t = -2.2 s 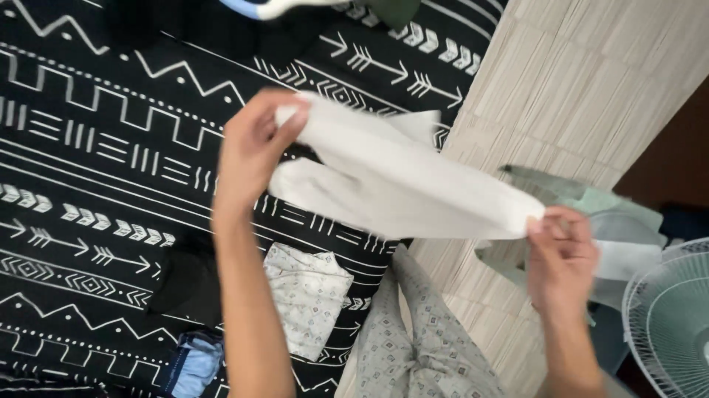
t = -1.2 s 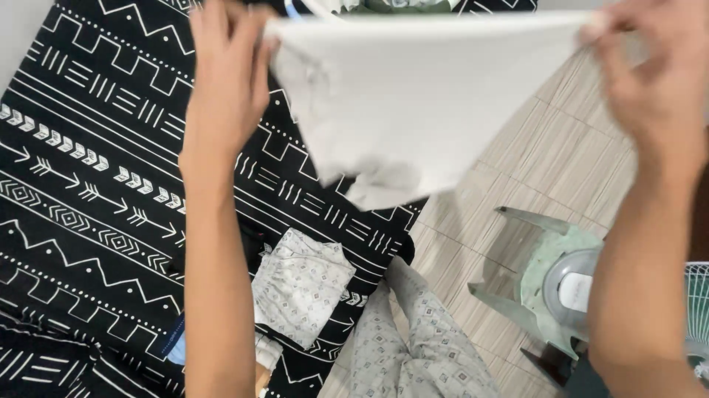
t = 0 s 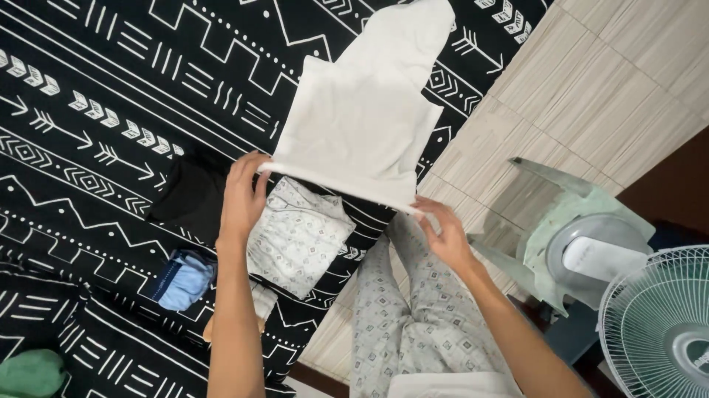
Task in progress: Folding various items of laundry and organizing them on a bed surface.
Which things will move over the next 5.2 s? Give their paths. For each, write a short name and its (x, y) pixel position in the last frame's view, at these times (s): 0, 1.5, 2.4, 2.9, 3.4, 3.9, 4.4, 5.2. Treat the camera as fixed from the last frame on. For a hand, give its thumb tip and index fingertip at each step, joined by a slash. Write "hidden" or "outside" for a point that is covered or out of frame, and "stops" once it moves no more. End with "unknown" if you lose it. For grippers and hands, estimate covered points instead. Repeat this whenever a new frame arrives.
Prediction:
cream long-sleeve shirt: (360, 116) (387, 87) (405, 68) (387, 117) (384, 120) (387, 114) (383, 118) (378, 120)
left hand: (267, 171)/(268, 158) (379, 103)/(395, 68) (359, 109)/(384, 88) (333, 162)/(331, 132) (320, 159)/(308, 140) (381, 55)/(360, 40) (359, 170)/(367, 153) (379, 159)/(366, 144)
right hand: (417, 219)/(416, 208) (411, 101)/(417, 73) (445, 118)/(457, 100) (434, 164)/(436, 143) (441, 152)/(455, 145) (436, 69)/(450, 61) (436, 168)/(430, 153) (420, 147)/(433, 138)

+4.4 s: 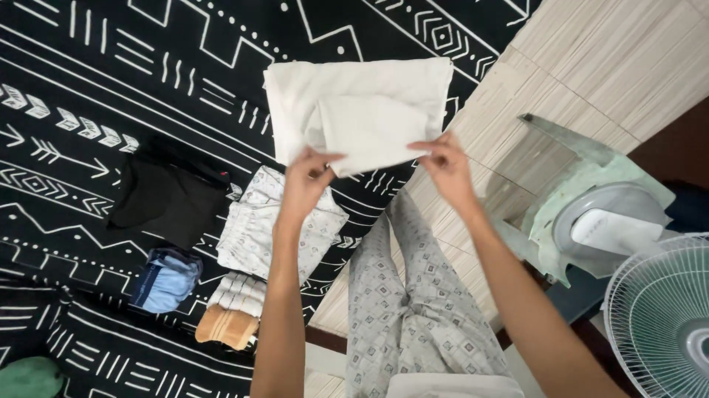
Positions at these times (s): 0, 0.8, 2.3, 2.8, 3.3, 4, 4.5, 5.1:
cream long-sleeve shirt: (358, 111) (353, 112) (353, 107) (300, 115) (283, 99) (298, 166) (252, 176) (117, 101)
left hand: (334, 172)/(341, 153) (356, 157)/(341, 140) (284, 111)/(277, 123) (259, 127)/(274, 121) (280, 127)/(281, 120) (269, 184)/(288, 170) (226, 185)/(220, 187) (114, 130)/(135, 128)
right hand: (421, 164)/(413, 148) (403, 140)/(418, 129) (424, 96)/(426, 87) (277, 121)/(281, 85) (302, 175)/(285, 120) (308, 132)/(306, 129) (267, 144)/(272, 130) (123, 36)/(159, 34)

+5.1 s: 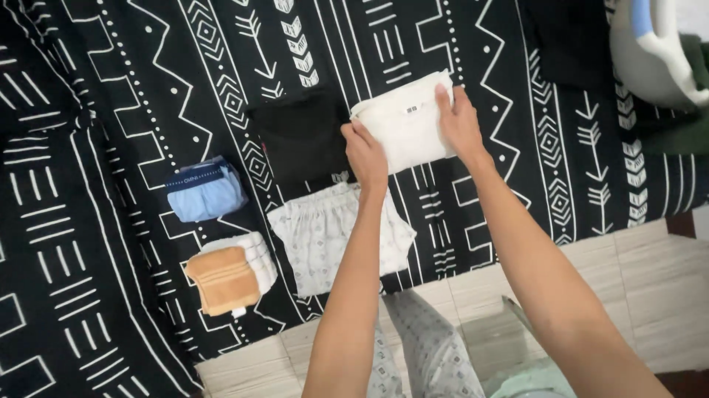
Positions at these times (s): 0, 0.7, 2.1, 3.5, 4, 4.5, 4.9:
cream long-sleeve shirt: (407, 124) outside (287, 77) stops
left hand: (357, 121)/(362, 129) (232, 8)/outside (610, 265)/(610, 212) unknown
right hand: (440, 88)/(445, 100) outside outside outside unknown

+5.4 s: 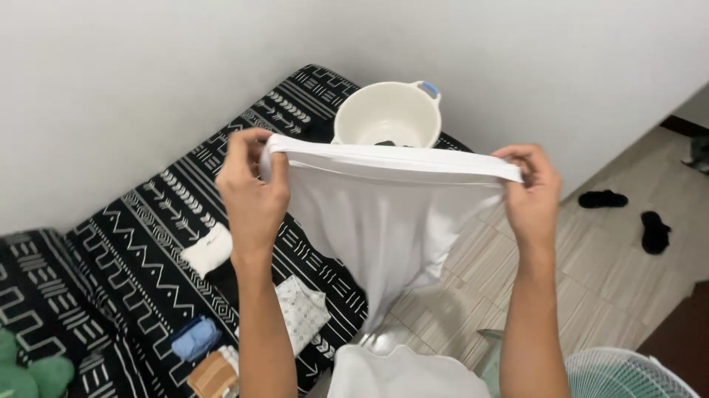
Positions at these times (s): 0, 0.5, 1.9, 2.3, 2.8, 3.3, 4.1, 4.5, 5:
white long-sleeve shirt: (382, 216) (331, 200) (353, 258) (351, 257) (354, 252) (364, 262) (362, 265) (361, 264) (367, 212)
left hand: (277, 146)/(274, 137) (263, 188)/(261, 176) (306, 319)/(306, 323) (310, 304)/(310, 310) (317, 243)/(317, 245) (324, 248)/(322, 250) (376, 236)/(370, 238) (377, 229)/(373, 233) (341, 182)/(337, 183)
right hand: (498, 167)/(495, 156) (456, 169)/(444, 156) (445, 273)/(453, 282) (438, 292)/(442, 293) (400, 227)/(403, 228) (394, 228)/(400, 231) (392, 293)/(388, 298) (396, 297)/(396, 301) (421, 234)/(425, 225)

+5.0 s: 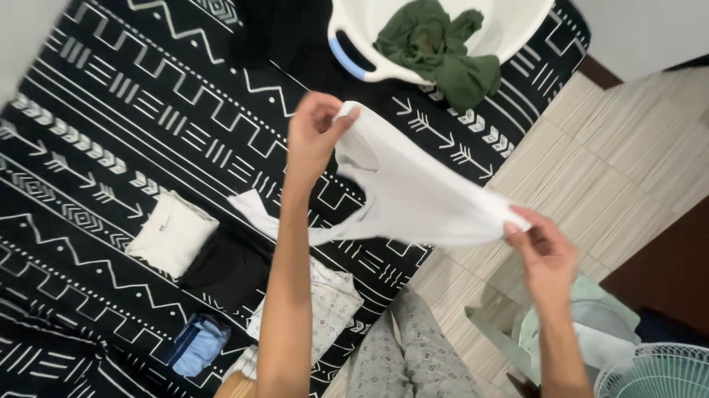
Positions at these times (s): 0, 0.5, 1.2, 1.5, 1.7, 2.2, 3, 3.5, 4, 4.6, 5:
white long-sleeve shirt: (410, 188) (470, 186) (512, 125) (563, 145) (391, 178) (335, 231) (358, 208) (362, 186) (369, 184) (403, 157) (356, 200)
left hand: (354, 112)/(344, 109) (318, 171)/(318, 126) unknown
right hand: (507, 230)/(515, 211) (660, 204)/(696, 195) outside (626, 311)/(648, 307) (475, 316)/(479, 308) (355, 329)/(361, 325) (397, 236)/(400, 234) (406, 206)/(413, 207) (400, 200)/(403, 196) (438, 218)/(443, 205) (369, 261)/(370, 252)

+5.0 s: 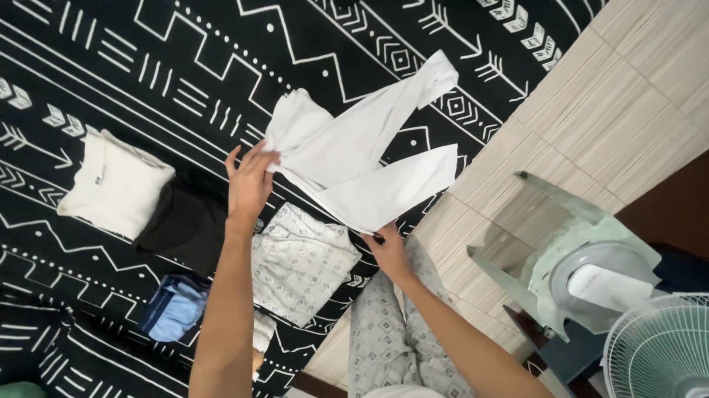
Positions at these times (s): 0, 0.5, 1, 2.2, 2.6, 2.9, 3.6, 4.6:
white long-sleeve shirt: (349, 160) (356, 156) (356, 155) (364, 148) (365, 158) (359, 161) (352, 152) (337, 159)
left hand: (271, 171)/(279, 160) (367, 187)/(362, 170) (388, 189)/(385, 176) (387, 190)/(381, 183) (349, 197)/(344, 191) (325, 180)/(321, 180) (397, 202)/(361, 208) (329, 219)/(328, 213)
right hand: (364, 234)/(366, 223) (448, 118)/(452, 131) (480, 42)/(472, 32) (485, 115)/(483, 123) (461, 152)/(463, 144) (443, 91)/(448, 85) (528, 60)/(525, 62) (379, 187)/(382, 181)

